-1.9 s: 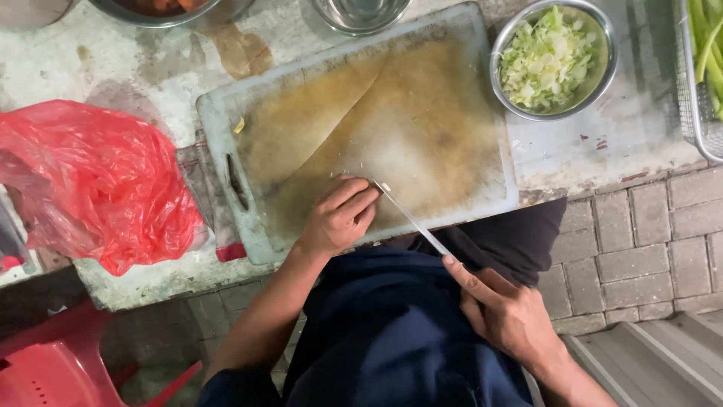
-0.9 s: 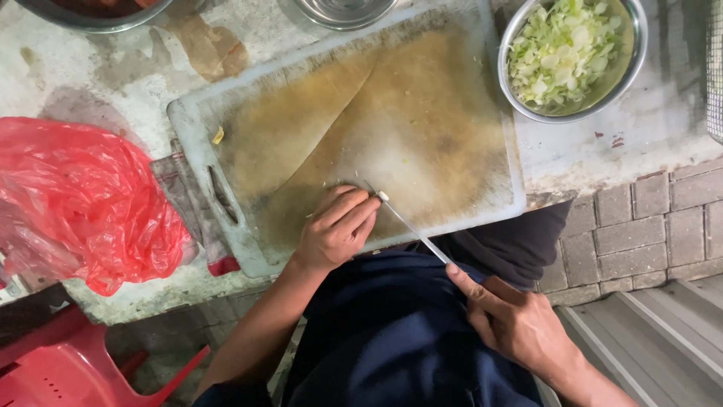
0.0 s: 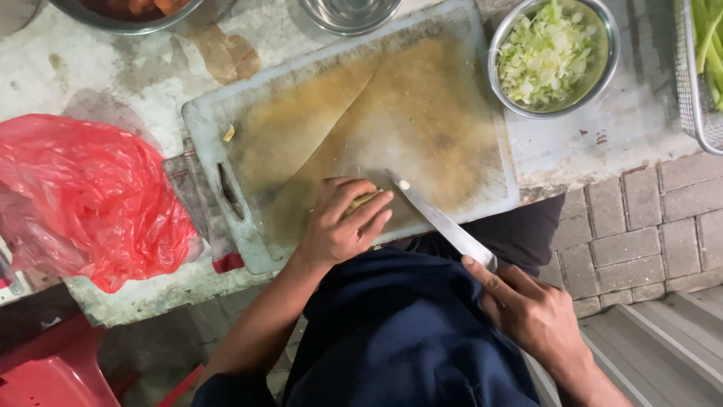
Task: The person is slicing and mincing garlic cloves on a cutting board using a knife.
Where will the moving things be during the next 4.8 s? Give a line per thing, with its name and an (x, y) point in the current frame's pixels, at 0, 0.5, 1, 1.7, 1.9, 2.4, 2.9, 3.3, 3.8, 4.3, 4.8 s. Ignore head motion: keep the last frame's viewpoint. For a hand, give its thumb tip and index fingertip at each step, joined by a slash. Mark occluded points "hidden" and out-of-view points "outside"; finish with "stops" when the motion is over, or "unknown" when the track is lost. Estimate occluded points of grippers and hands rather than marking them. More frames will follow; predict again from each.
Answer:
kitchen knife with black handle: (454, 235) (584, 224) (555, 226) (456, 221) (448, 228) (450, 214) (444, 221) (434, 236) (433, 240) (427, 241) (432, 245)
green onion stalk: (359, 202) (408, 233) (408, 233) (382, 199) (381, 195) (352, 202) (352, 202) (374, 193) stops
left hand: (389, 207)/(389, 195) (512, 121)/(555, 132) (440, 126)/(437, 124) (377, 190)/(375, 208) (370, 190)/(373, 207) (227, 166)/(219, 148) (256, 191)/(248, 186) (369, 199)/(371, 204) (371, 195)/(376, 197) (371, 192)/(376, 197) (377, 194)/(379, 194)
right hand: (490, 286)/(471, 260) (604, 276)/(583, 254) (559, 302)/(572, 265) (491, 287)/(480, 247) (482, 289)/(473, 253) (488, 276)/(477, 239) (483, 282)/(469, 242) (477, 295)/(458, 259) (481, 293)/(459, 260) (466, 296)/(449, 259) (476, 304)/(456, 267)

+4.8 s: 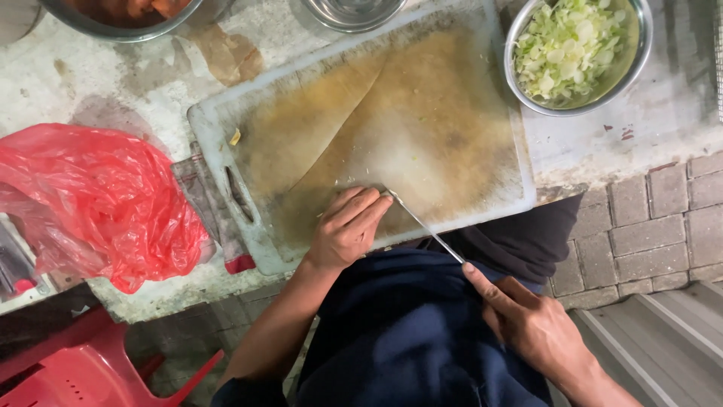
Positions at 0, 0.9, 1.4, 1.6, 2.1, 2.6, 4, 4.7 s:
kitchen knife with black handle: (445, 245) (448, 248) (441, 239) (448, 245) (444, 243) (437, 237) (436, 237) (432, 230)
right hand: (490, 305)/(470, 269) (490, 309)/(473, 271) (477, 297)/(461, 259) (485, 310)/(470, 268) (483, 303)/(466, 264) (476, 295)/(459, 255) (478, 294)/(458, 254) (470, 290)/(452, 248)

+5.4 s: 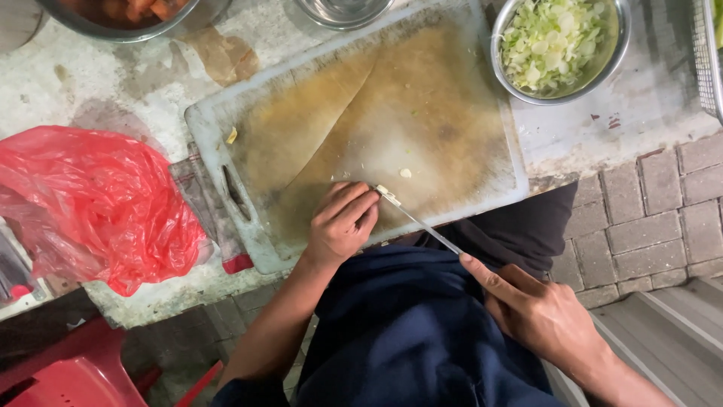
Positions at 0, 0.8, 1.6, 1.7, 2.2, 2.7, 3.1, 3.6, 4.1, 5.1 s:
kitchen knife with black handle: (443, 239) (451, 227) (576, 210) (608, 199) (705, 201) (510, 248) (465, 250) (502, 237) (616, 237) (539, 223)
green onion stalk: (375, 190) (377, 193) (378, 201) (378, 201) (379, 206) (379, 206) (379, 206) (379, 206) (379, 206) hidden
round pale onion slice: (406, 173) (406, 173) (406, 173) (406, 173) (406, 173) (406, 173) (407, 173) (470, 150) hidden hidden
small clump of onion slices: (391, 198) (407, 189) (532, 154) hidden hidden hidden hidden hidden hidden hidden
left hand: (370, 192)/(374, 199) (372, 196)/(379, 194) (536, 198)/(563, 151) (571, 183)/(598, 134) (562, 77)/(602, 17) (404, 157)/(396, 163) (401, 170)/(398, 174) (457, 139)/(468, 145) (565, 74)/(526, 69) (382, 205)/(364, 205)
right hand: (490, 291)/(468, 259) (496, 285)/(474, 245) (590, 255)/(574, 235) (619, 249)/(605, 226) (702, 257)/(700, 231) (543, 298)/(534, 249) (494, 286)/(483, 244) (522, 282)/(524, 235) (618, 287)/(646, 235) (549, 278)/(566, 230)

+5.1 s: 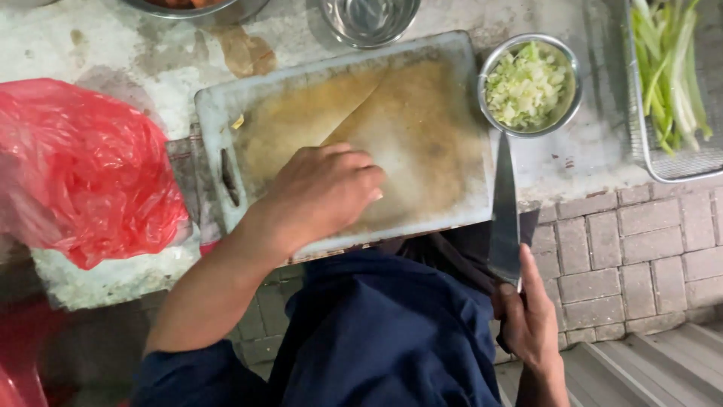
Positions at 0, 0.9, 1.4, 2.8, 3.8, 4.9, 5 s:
kitchen knife with black handle: (505, 240) (408, 237) (402, 231) (414, 227) (415, 241) (423, 248) (424, 250)
bunch of thin onion slices: hidden hidden hidden (406, 215) (406, 232) stops
left hand: (374, 196)/(357, 194) (367, 191)/(370, 192) (368, 187)/(371, 188) (373, 191)/(373, 194) stops
right hand: (510, 290)/(527, 248) (444, 292)/(428, 254) (436, 286)/(423, 246) (449, 285)/(436, 241) (453, 299)/(436, 255) (462, 311)/(447, 267) (463, 316)/(448, 270)

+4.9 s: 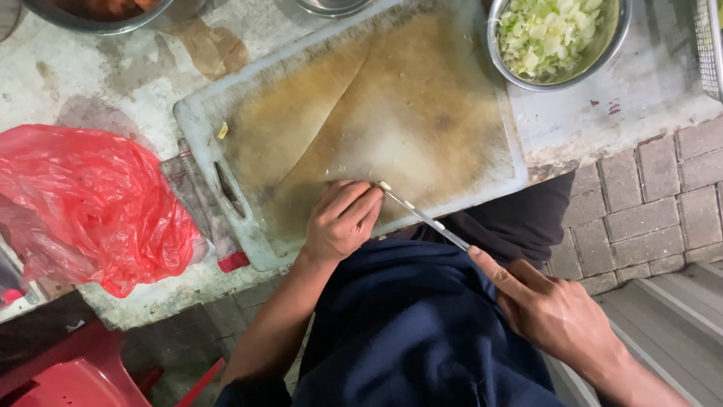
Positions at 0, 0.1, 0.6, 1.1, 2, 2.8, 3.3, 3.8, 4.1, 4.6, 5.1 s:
kitchen knife with black handle: (447, 233) (449, 235) (448, 235) (428, 217) (484, 193) (492, 223) (481, 215) (460, 176) (461, 169) (477, 205) (490, 222)
green onion stalk: (378, 187) (379, 186) (379, 184) (378, 184) (437, 166) (443, 155) stops
bunch of thin onion slices: (424, 216) (425, 217) (425, 218) (406, 201) (452, 162) (459, 193) (455, 192) (433, 149) (429, 136) (447, 177) (456, 192)
left hand: (376, 187)/(377, 196) (377, 188)/(379, 195) (380, 186)/(380, 191) (381, 188)/(381, 188) (438, 166)/(439, 171) (440, 157)/(444, 163) (439, 158)/(444, 163) (443, 163)/(446, 164) (446, 163)/(443, 176) (432, 164)/(437, 172) (435, 160)/(440, 169)
right hand: (499, 295)/(476, 252) (500, 300)/(477, 255) (499, 296)/(477, 252) (478, 273)/(451, 226) (528, 260)/(512, 221) (537, 282)/(523, 246) (526, 279)/(510, 234) (509, 238)/(485, 193) (512, 227)/(485, 183) (523, 271)/(505, 224) (535, 289)/(518, 242)

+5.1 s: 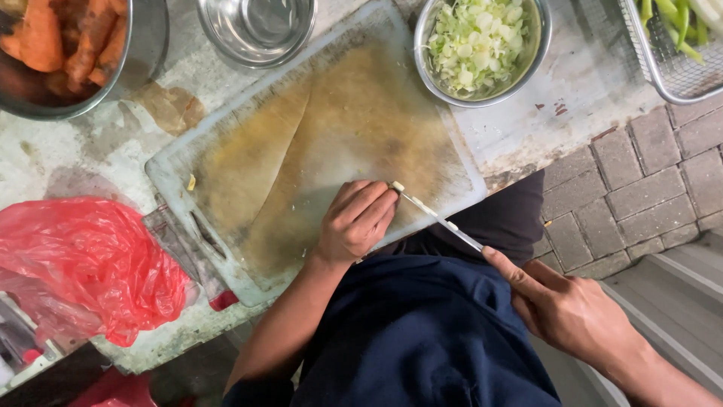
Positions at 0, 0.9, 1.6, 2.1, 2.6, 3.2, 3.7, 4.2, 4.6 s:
kitchen knife with black handle: (462, 234) (415, 199) (417, 206) (449, 230) (440, 225) (402, 194) (476, 175) (583, 115) (588, 122)
green onion stalk: (393, 187) (385, 187) (385, 195) (387, 190) (385, 187) (381, 190) (379, 201) (376, 212) (376, 212)
bunch of thin onion slices: (426, 208) (391, 183) (393, 190) (419, 209) (410, 205) (384, 182) (427, 155) hidden hidden
left hand: (389, 188)/(394, 196) (395, 192)/(397, 195) (389, 197)/(392, 204) (386, 191)/(386, 202) (379, 188)/(386, 196) (383, 192)/(393, 197) (410, 225)/(405, 199) (544, 121)/(571, 71) (516, 85)/(532, 32)
right hand: (515, 296)/(490, 252) (469, 253)/(438, 210) (475, 260)/(441, 218) (501, 294)/(477, 248) (491, 290)/(467, 244) (456, 241)/(423, 204) (533, 228)/(504, 202) (603, 178)/(603, 147) (611, 185)/(614, 149)

